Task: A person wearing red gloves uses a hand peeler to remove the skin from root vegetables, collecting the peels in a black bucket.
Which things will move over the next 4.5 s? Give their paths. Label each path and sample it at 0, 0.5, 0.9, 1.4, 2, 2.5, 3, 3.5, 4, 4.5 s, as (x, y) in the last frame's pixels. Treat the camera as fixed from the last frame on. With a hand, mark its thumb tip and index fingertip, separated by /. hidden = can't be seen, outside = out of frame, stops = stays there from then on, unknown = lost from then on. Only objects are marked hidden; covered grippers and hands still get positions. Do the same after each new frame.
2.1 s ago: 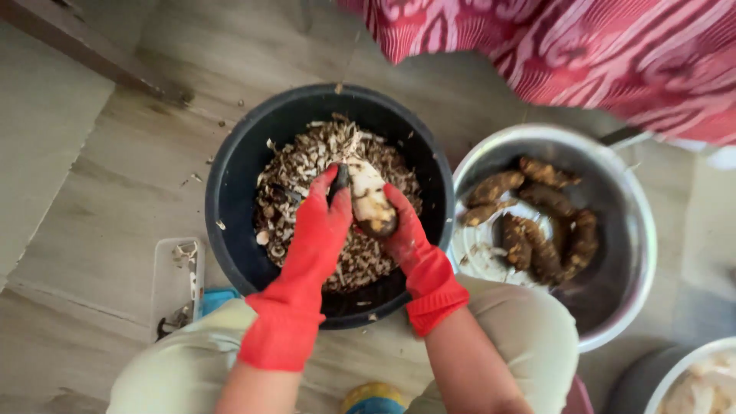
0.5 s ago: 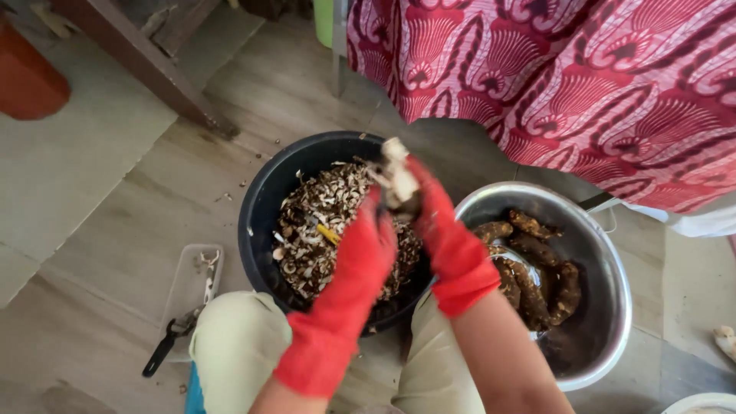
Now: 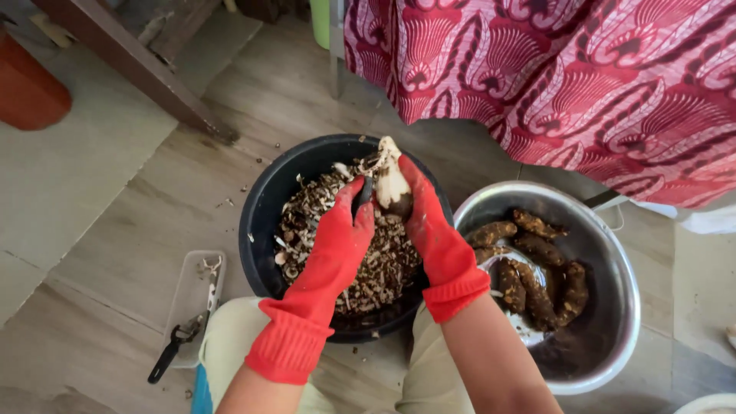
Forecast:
partly peeled taro root: (392, 178) (403, 178) (395, 186) (393, 180) (388, 200) (391, 186) (388, 190) (383, 191) stops
black-handled peeler: (366, 189) (360, 181) (365, 190) (344, 177) (346, 124) (360, 222) (359, 207) (361, 196) (362, 220) (361, 190)
left hand: (363, 202)/(363, 188) (358, 204)/(354, 190) (374, 203)/(372, 186) (349, 192)/(340, 181) (350, 149)/(336, 128) (358, 233)/(357, 210) (361, 226)/(360, 203) (360, 214)/(358, 195) (359, 229)/(357, 206) (356, 211)/(354, 194)
right hand: (396, 152)/(387, 158) (414, 158)/(395, 168) (403, 159)/(388, 169) (415, 168)/(375, 173) (408, 168)/(366, 175) (371, 208)/(397, 155) (359, 210)/(391, 160) (361, 214)/(392, 165) (364, 208)/(392, 164) (361, 217)/(384, 176)

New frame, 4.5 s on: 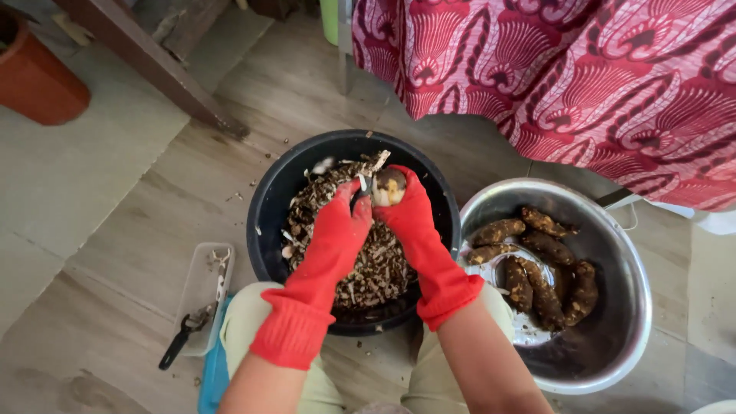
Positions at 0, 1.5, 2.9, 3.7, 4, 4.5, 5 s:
partly peeled taro root: (389, 189) (391, 201) (395, 197) (384, 206) (395, 201) stops
black-handled peeler: (366, 184) (364, 190) (375, 188) (364, 191) (374, 222) (363, 196) (362, 199)
left hand: (361, 204)/(360, 188) (353, 205)/(357, 194) (373, 205)/(369, 188) (366, 213)/(363, 194) (374, 235)/(372, 210) (359, 213)/(360, 195) (362, 221)/(364, 201)
right hand: (367, 212)/(390, 172) (366, 211)/(386, 175) (404, 173)/(410, 157) (393, 174)/(373, 183) (415, 163)/(378, 169) (405, 169)/(380, 183) (396, 172)/(381, 180)

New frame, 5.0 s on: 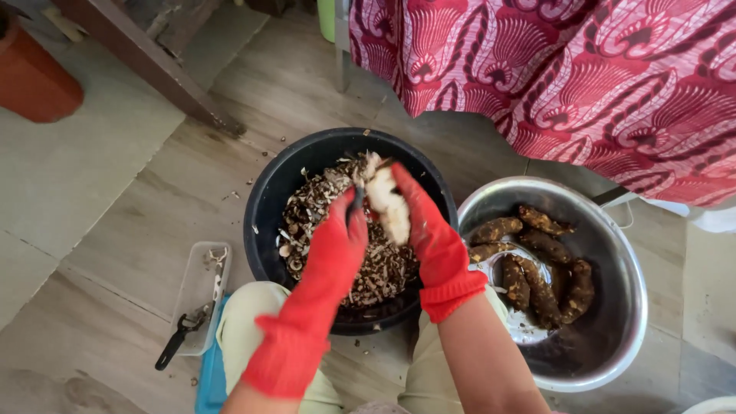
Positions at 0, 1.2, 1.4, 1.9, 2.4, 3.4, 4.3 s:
partly peeled taro root: (389, 202) (397, 196) (393, 200) (395, 202) (391, 195) (402, 210) (430, 210)
black-handled peeler: (358, 194) (371, 207) (365, 209) (359, 195) (364, 215) (361, 207) hidden
yellow-handled knife: (326, 226) (326, 226) (326, 226) (326, 226) (326, 226) (326, 226) (324, 246)
left hand: (358, 217)/(360, 197) (364, 227)/(365, 206) (365, 232)/(367, 211) (359, 218)/(364, 200) (361, 235)/(358, 207) (365, 217)/(362, 204) (328, 244)/(318, 247)
right hand: (393, 167)/(377, 176) (402, 169)/(373, 182) (404, 171)/(374, 185) (411, 166)/(377, 181) (401, 175)/(375, 183) (417, 164)/(396, 191) (430, 188)/(435, 192)

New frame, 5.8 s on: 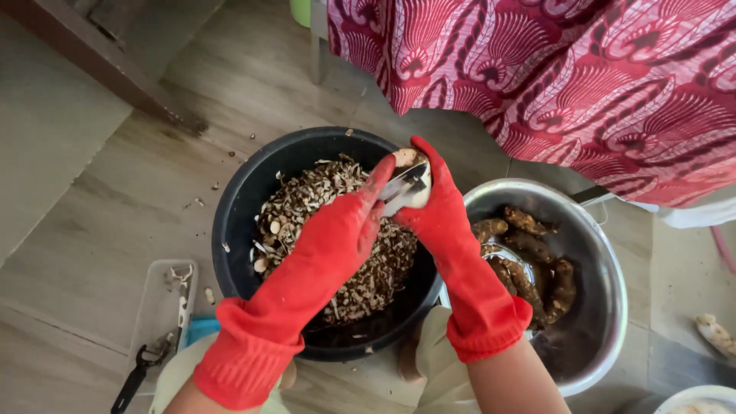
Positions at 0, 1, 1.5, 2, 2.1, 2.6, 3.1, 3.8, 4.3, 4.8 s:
partly peeled taro root: (412, 179) (412, 187) (418, 183) (414, 184) (412, 182) (417, 189) (408, 195) (418, 197) (411, 193) (418, 199)
yellow-handled knife: (391, 193) (392, 213) (394, 188) (395, 199) (396, 205) (393, 176) (388, 199) (401, 192) (393, 202) (396, 200)
left hand: (379, 211)/(384, 159) (395, 225)/(397, 165) (409, 199)/(399, 150) (400, 213)/(387, 157) (398, 221)/(381, 160) (411, 173)/(404, 158) (403, 179)/(389, 163) (425, 191)/(398, 160) (411, 209)/(391, 174) (407, 213)/(387, 172)
right hand: (388, 203)/(412, 139) (400, 214)/(410, 158) (400, 198)/(423, 148) (391, 204)/(418, 152) (392, 202)/(413, 152) (380, 211)/(411, 156) (376, 226)/(397, 162) (386, 226)/(402, 164) (382, 228)/(401, 161) (382, 232)/(393, 161)

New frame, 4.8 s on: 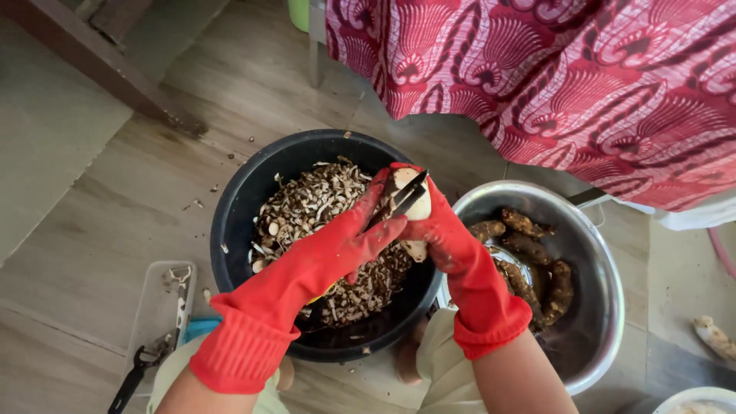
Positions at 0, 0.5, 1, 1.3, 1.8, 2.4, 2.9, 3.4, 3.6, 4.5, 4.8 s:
partly peeled taro root: (413, 205) (401, 203) (402, 212) (402, 211) (410, 215) (409, 221) (404, 215) (403, 216) (408, 218) (403, 237) (404, 235)
yellow-handled knife: (391, 206) (358, 235) (385, 198) (381, 209) (387, 217) (381, 219) (343, 246) (383, 208) (381, 216) (382, 202) (338, 269)
left hand: (401, 218)/(382, 178) (377, 182)/(379, 181) (388, 210)/(383, 164) (386, 222)/(377, 172) (398, 227)/(387, 181) (390, 228)/(391, 188) (361, 174)/(383, 190) (387, 214)/(377, 173) (396, 229)/(386, 166) (386, 208)/(390, 201) (384, 197)/(394, 216)
right hand: (377, 237)/(388, 167) (371, 216)/(380, 161) (385, 206)/(389, 169) (374, 231)/(381, 171) (372, 255)/(375, 190) (390, 266)/(379, 185) (398, 226)/(367, 202) (402, 215)/(382, 175) (397, 237)/(383, 179) (390, 275)/(372, 224) (378, 275)/(367, 201)

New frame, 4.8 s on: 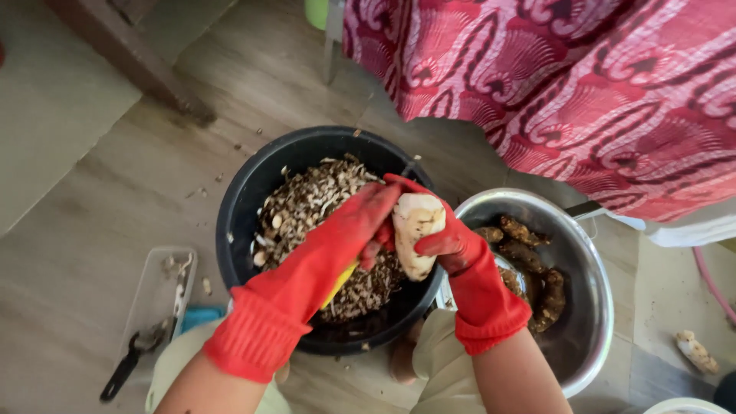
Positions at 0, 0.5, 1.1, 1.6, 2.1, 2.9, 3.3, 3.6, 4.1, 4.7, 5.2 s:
partly peeled taro root: (417, 233) (429, 234) (417, 230) (417, 196) (420, 217) (429, 221) (424, 225) (419, 226) (431, 227) (423, 230) (417, 203)
yellow-handled knife: (354, 262) (397, 221) (356, 280) (344, 243) (393, 205) (401, 204) (407, 205) (391, 180) (403, 215) (393, 209) (393, 229)
left hand: (404, 194)/(409, 214) (406, 224)/(407, 200) (392, 199)/(398, 201) (362, 168)/(365, 168) (403, 218)/(392, 165) (415, 217)/(405, 174) (406, 224)/(409, 170) (396, 188)/(407, 174) (409, 233)/(410, 173) (399, 220)/(401, 175) (391, 245)/(381, 184)
right hand: (391, 270)/(382, 199) (407, 276)/(391, 202) (408, 251)/(387, 178) (431, 176)/(383, 174) (442, 197)/(396, 210) (463, 181)/(394, 207) (444, 197)/(377, 182) (443, 197)/(392, 219) (449, 188)/(372, 184) (445, 191)/(370, 185) (435, 171)/(391, 164)

